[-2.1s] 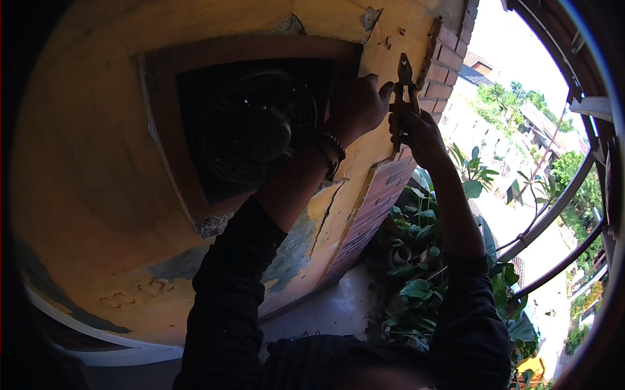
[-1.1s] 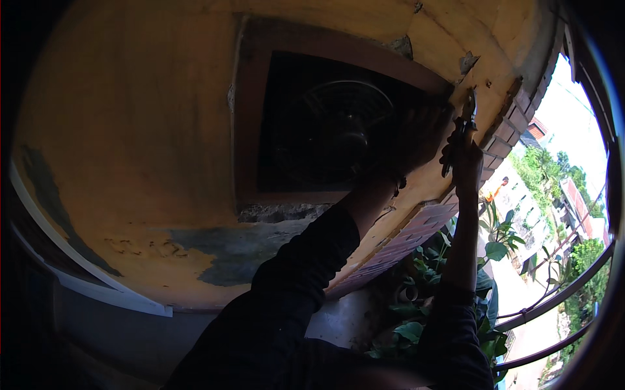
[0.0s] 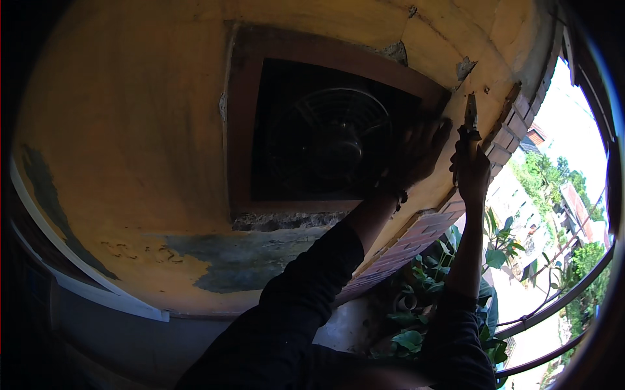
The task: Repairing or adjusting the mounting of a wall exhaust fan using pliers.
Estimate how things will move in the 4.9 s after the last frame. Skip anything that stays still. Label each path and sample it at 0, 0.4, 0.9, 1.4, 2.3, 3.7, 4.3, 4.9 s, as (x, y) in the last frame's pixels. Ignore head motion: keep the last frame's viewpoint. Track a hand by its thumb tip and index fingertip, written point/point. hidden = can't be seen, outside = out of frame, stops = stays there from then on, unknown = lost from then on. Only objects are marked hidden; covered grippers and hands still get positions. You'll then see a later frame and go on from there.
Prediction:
pliers with yellow and black handles: (468, 136) (486, 136) (470, 136) (489, 135) (484, 165) (459, 133) (466, 131) (465, 133)
right hand: (462, 141)/(460, 143) (467, 136)/(464, 144) (459, 141)/(459, 153) (470, 135)/(469, 149) (473, 161)/(472, 172) (454, 148)/(456, 145) (460, 139)/(460, 134) (467, 136)/(467, 128)

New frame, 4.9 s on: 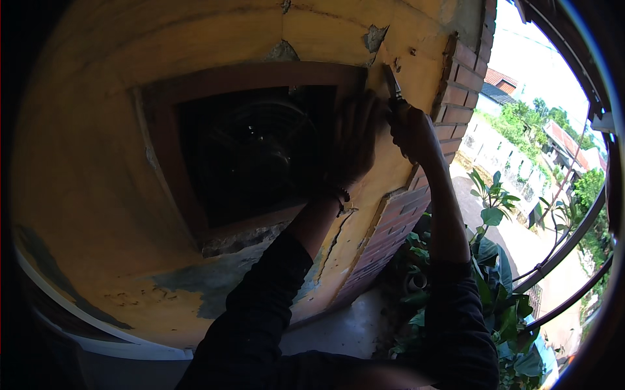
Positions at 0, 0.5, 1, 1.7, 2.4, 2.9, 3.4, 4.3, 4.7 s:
pliers with yellow and black handles: (398, 105) (416, 97) (408, 136) (402, 106) (401, 100) (395, 102) (422, 107) (401, 110) (404, 103)
left hand: (369, 132)/(375, 101) (366, 133)/(371, 101) (384, 128)/(378, 107) (375, 119)/(377, 98) (366, 122)/(376, 98) (365, 124)/(375, 101) (369, 122)/(378, 95) (373, 78)/(374, 56) (359, 16)/outside
right hand: (401, 107)/(401, 100) (398, 103)/(399, 111) (399, 139)/(394, 146) (391, 131)/(409, 118) (396, 125)/(410, 117) (395, 123)/(409, 118) (406, 127)/(411, 118) (391, 127)/(400, 124) (395, 118)/(401, 119)

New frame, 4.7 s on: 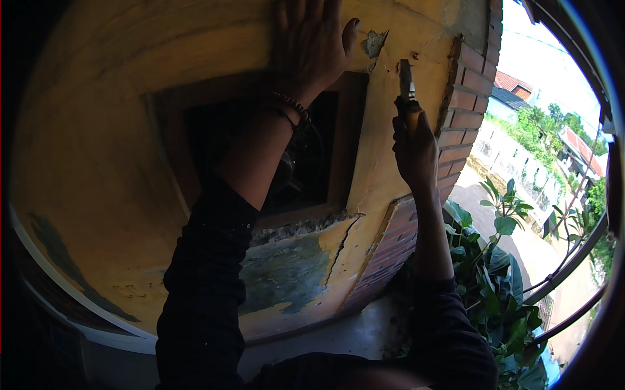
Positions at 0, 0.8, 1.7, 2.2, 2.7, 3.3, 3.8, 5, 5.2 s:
pliers with yellow and black handles: (408, 105) (402, 112) (428, 116) (430, 103) (420, 95) (420, 89) (417, 84) stops
left hand: (355, 19)/outside (352, 19)/outside (392, 60)/(374, 2) (419, 95)/(403, 83) (413, 90)/(402, 92) (419, 85)/(403, 86) (419, 84)/(405, 92) (405, 37)/(393, 35) (398, 32)/(386, 29)
right hand: (399, 121)/(406, 122) (394, 131)/(396, 136) (416, 119)/(413, 127) (430, 109)/(421, 117) (421, 96)/(420, 110) (422, 97)/(423, 96) (423, 99)/(429, 84) (397, 103)/(421, 90) (402, 105)/(425, 91)

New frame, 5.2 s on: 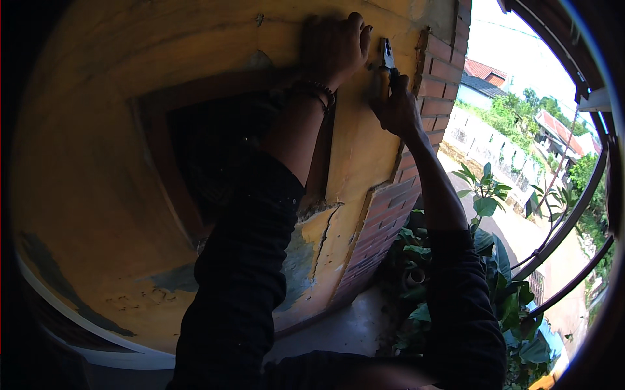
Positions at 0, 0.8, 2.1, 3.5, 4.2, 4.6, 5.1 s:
pliers with yellow and black handles: (388, 77) (417, 86) (429, 65) (409, 75) (406, 109) (413, 87) (401, 84)
left hand: (371, 31)/(360, 28) (409, 84)/(417, 101) (431, 49)/(445, 61) (425, 77)/(412, 86) (427, 111)/(401, 115) outside outside
right hand: (376, 99)/(398, 85) (423, 78)/(434, 88) (442, 84)/(448, 91) (408, 94)/(403, 108) (414, 121)/(402, 132) (411, 96)/(400, 100) (405, 88)/(394, 100)

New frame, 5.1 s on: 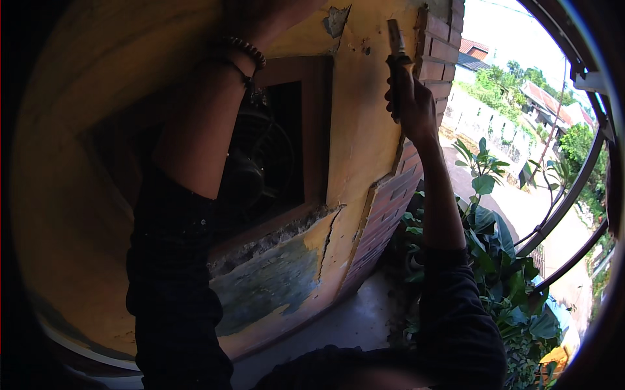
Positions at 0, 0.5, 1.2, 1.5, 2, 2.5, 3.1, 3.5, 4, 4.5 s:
pliers with yellow and black handles: (399, 66) (407, 58) (408, 80) (395, 68) (392, 78) (430, 66) (422, 67) (388, 72) (425, 60) (391, 71)
left hand: outside outside outside outside outside outside outside outside outside (391, 2)/outside
right hand: (405, 71)/(391, 84) (406, 61)/(393, 83) (411, 90)/(396, 90) (401, 79)/(385, 76) (415, 78)/(397, 88) (426, 74)/(399, 81) (418, 68)/(388, 83) (405, 64)/(379, 87) (434, 63)/(403, 81) (409, 64)/(385, 92)

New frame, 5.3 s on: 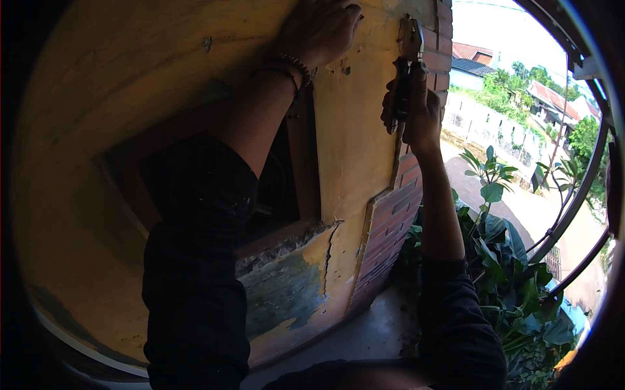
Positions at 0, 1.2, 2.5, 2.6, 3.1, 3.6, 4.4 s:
pliers with yellow and black handles: (408, 70) (372, 84) (394, 86) (387, 83) (371, 87) (387, 82) (380, 87)
left hand: (363, 15)/(356, 9) (385, 33)/(363, 21) (400, 45)/(372, 39) (399, 46)/(370, 46) (389, 42)/(371, 30) (393, 18)/(374, 0) (386, 12)/(375, 1)
right hand: (411, 71)/(387, 95) (359, 114)/(396, 82) (378, 115)/(411, 89) (371, 113)/(407, 87) (354, 110)/(370, 90) (367, 110)/(405, 74) (373, 110)/(397, 70)

